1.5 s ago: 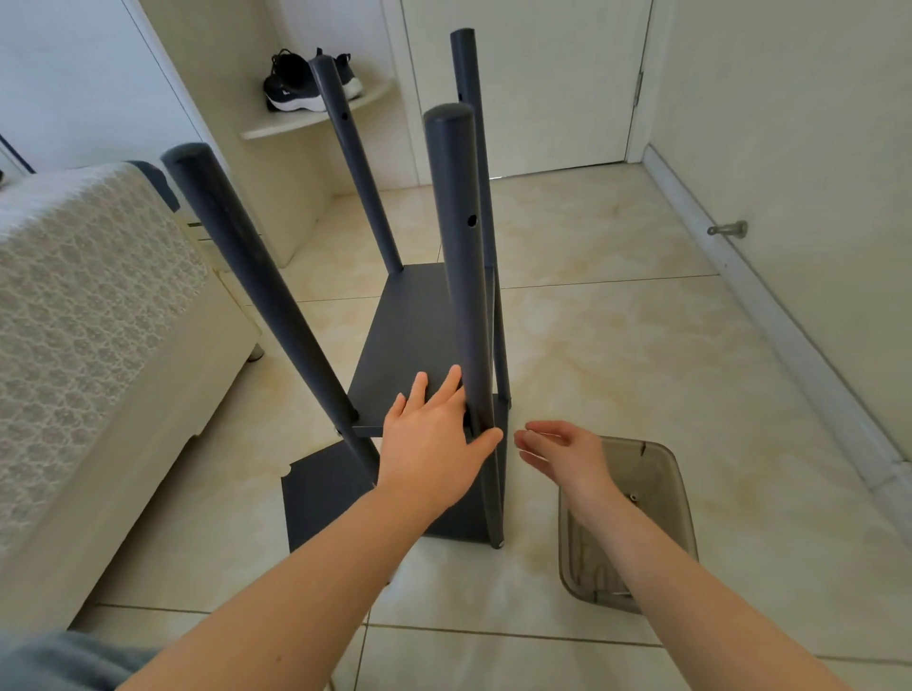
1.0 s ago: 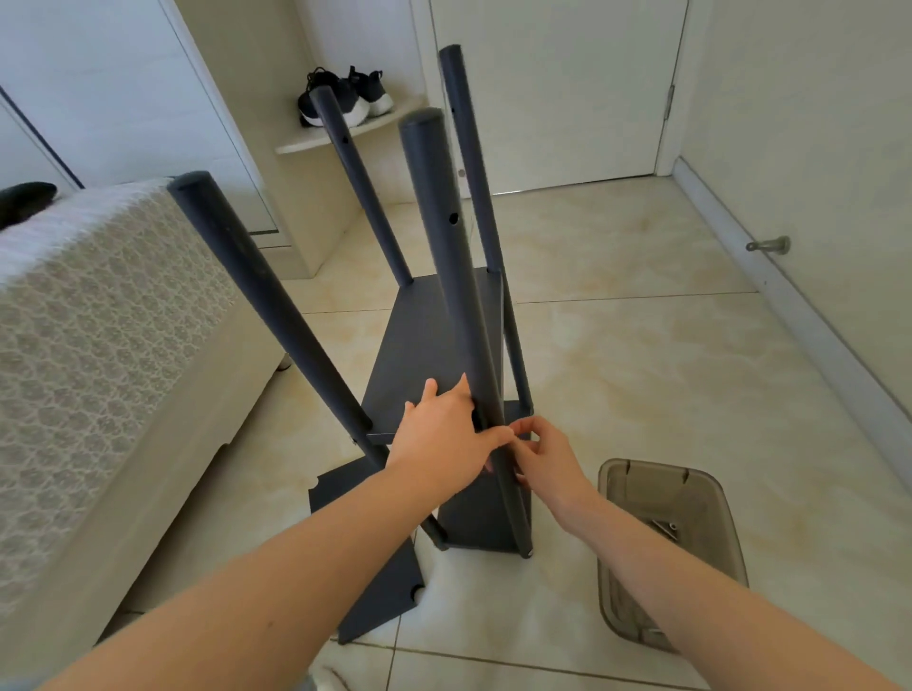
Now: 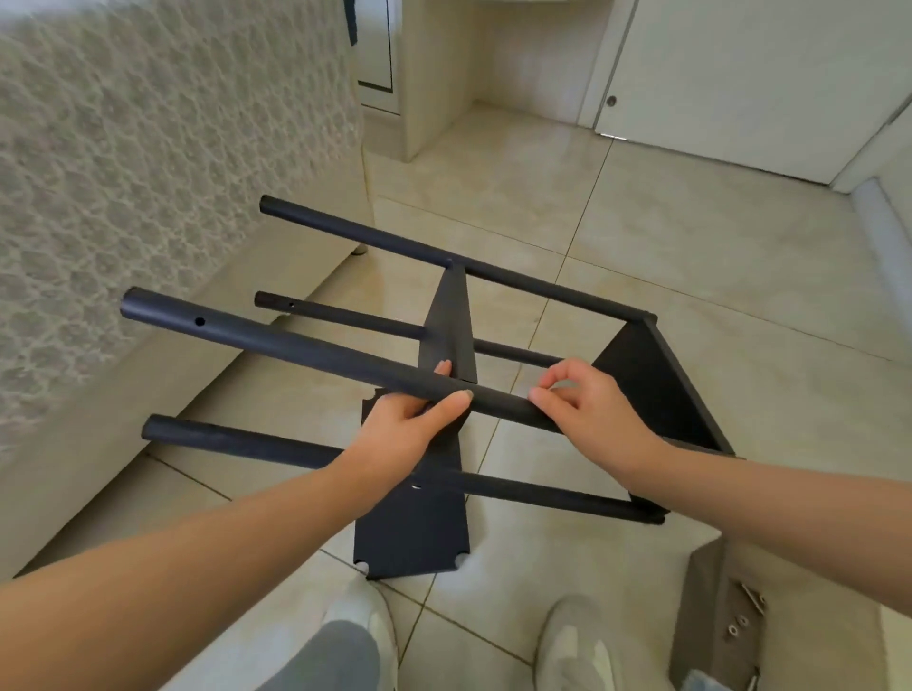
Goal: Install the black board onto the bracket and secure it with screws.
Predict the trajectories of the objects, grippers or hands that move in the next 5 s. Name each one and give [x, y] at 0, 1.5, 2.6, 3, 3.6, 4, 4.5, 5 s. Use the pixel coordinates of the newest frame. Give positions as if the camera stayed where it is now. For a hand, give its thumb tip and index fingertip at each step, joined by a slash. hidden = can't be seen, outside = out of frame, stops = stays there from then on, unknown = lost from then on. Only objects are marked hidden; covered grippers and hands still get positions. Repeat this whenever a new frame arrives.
black shelf rack with four poles: [450, 342] [420, 400] [426, 392] [421, 392] stops
left hand: [463, 387]/[447, 354] [414, 488]/[424, 483] [427, 485]/[445, 439] [420, 492]/[434, 451] [414, 497]/[424, 435] stops
right hand: [530, 386]/[536, 384] [478, 462]/[483, 459] [480, 469]/[488, 468] [468, 467]/[469, 468] [422, 466]/[417, 466] [413, 481]/[407, 478] [414, 489]/[405, 491] [414, 487]/[408, 491]

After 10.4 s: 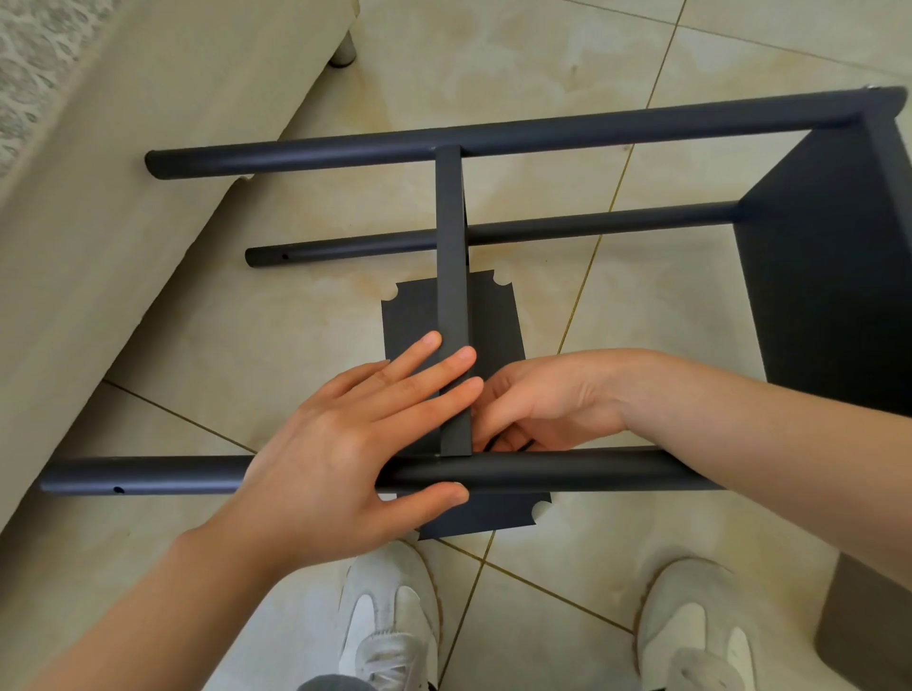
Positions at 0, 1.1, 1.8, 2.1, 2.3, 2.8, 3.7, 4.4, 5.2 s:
black shelf rack with four poles: [452, 293] [452, 295] [455, 297] [452, 303] [461, 303] [467, 325] [469, 309] hidden hidden
left hand: [464, 483]/[475, 376] [461, 486]/[472, 376] [465, 484]/[477, 373] [462, 486]/[480, 373] [470, 485]/[484, 379] [450, 501]/[489, 455] [351, 438]/[349, 425] unknown
right hand: [463, 446]/[448, 453] [465, 451]/[456, 461] [459, 445]/[448, 457] [474, 438]/[472, 465] [484, 444]/[471, 459] [538, 473]/[508, 437] [586, 451]/[561, 432] outside unknown

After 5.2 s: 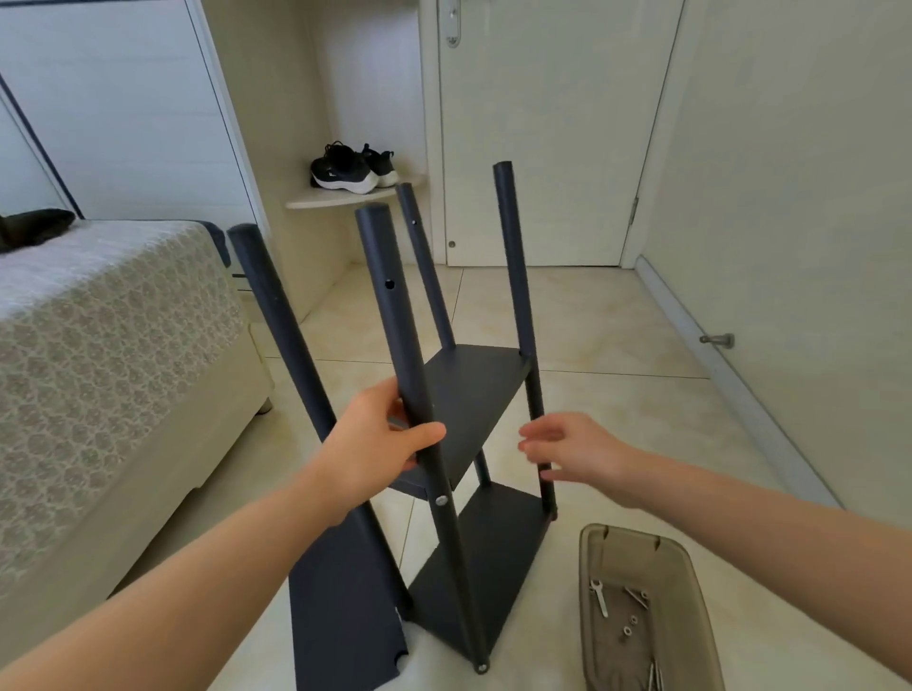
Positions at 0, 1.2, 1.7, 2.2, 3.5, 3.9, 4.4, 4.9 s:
black shelf rack with four poles: [459, 406] [495, 417] [471, 419] [462, 427] [463, 426] [461, 422] [451, 424] [459, 427]
left hand: [441, 421]/[432, 399] [435, 433]/[438, 405] [347, 420]/[347, 387] [331, 436]/[316, 428] [557, 521]/[543, 457] [575, 491]/[541, 449] stops
right hand: [524, 447]/[519, 430] [611, 353]/[618, 332] [580, 388]/[590, 356] [577, 411]/[581, 381] [575, 412]/[568, 379] [581, 417]/[577, 399] [623, 565]/[633, 568] [656, 682]/[648, 680]

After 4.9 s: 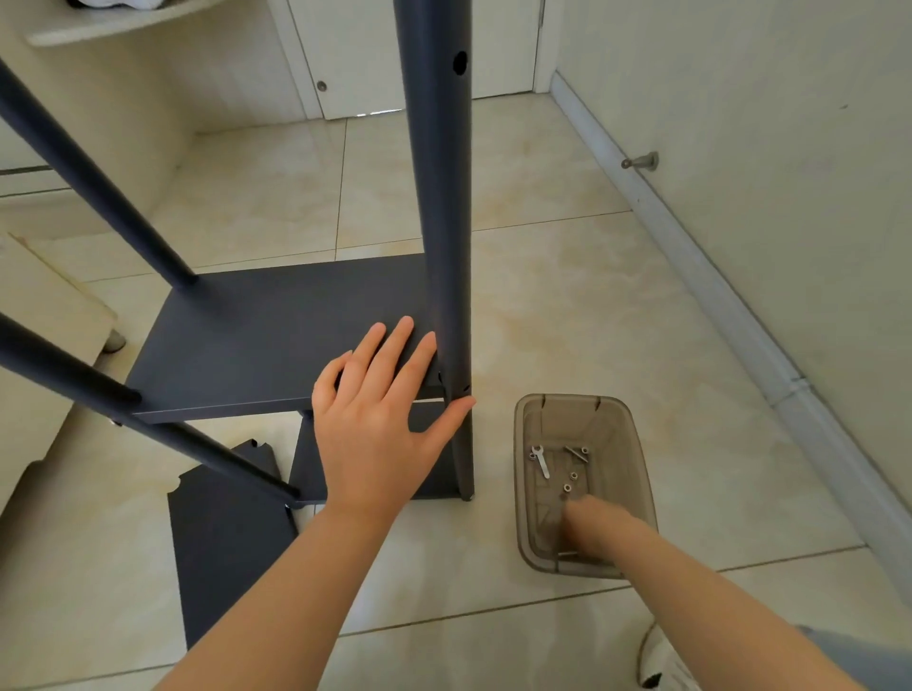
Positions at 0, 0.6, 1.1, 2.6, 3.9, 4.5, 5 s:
left hand: [461, 385]/[419, 336] [461, 384]/[417, 340] [460, 383]/[419, 338] [420, 397]/[421, 412] [438, 374]/[451, 384] [435, 371]/[449, 384] [439, 373]/[452, 392]
right hand: [582, 529]/[576, 526] [577, 534]/[567, 526] [577, 541]/[563, 522] [491, 421]/[492, 433] [481, 405]/[470, 402] [479, 406]/[468, 399] [484, 408]/[475, 402]

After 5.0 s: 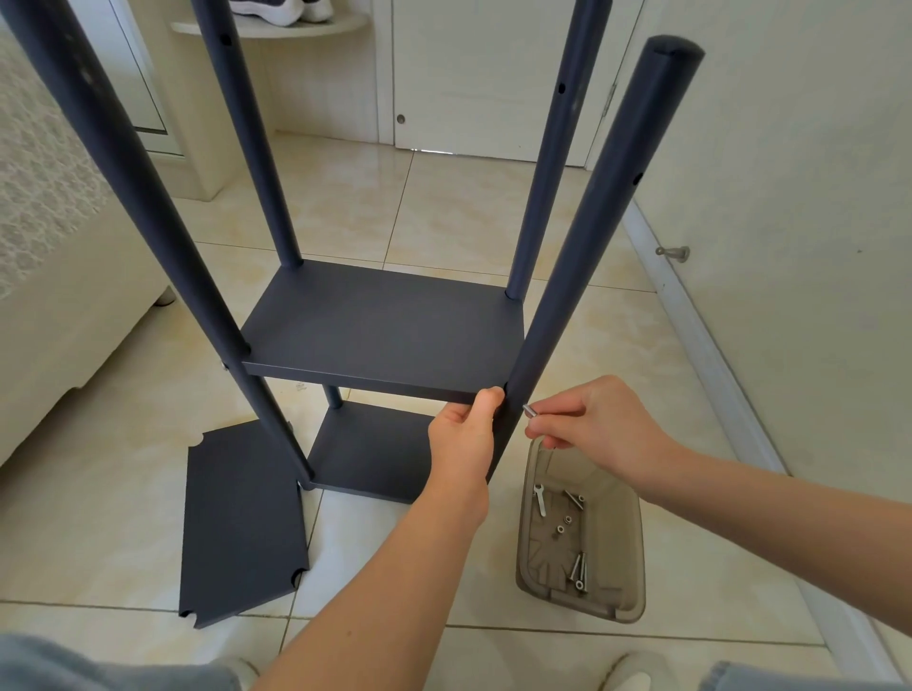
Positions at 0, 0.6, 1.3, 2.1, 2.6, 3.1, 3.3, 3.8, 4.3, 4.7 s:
left hand: [492, 387]/[501, 405] [493, 387]/[497, 405] [498, 390]/[500, 406] [491, 372]/[505, 392] [493, 376]/[508, 396] [486, 372]/[499, 393] [487, 376]/[495, 394] [488, 382]/[495, 390] [502, 412]/[485, 379] [526, 389]/[506, 360]
right hand: [530, 424]/[524, 418] [529, 424]/[521, 422] [533, 410]/[528, 423] [521, 401]/[524, 420] [515, 399]/[526, 373] [518, 394]/[520, 357] [515, 396]/[521, 367] [513, 395]/[513, 363] [512, 401]/[530, 312] [527, 388]/[517, 368]

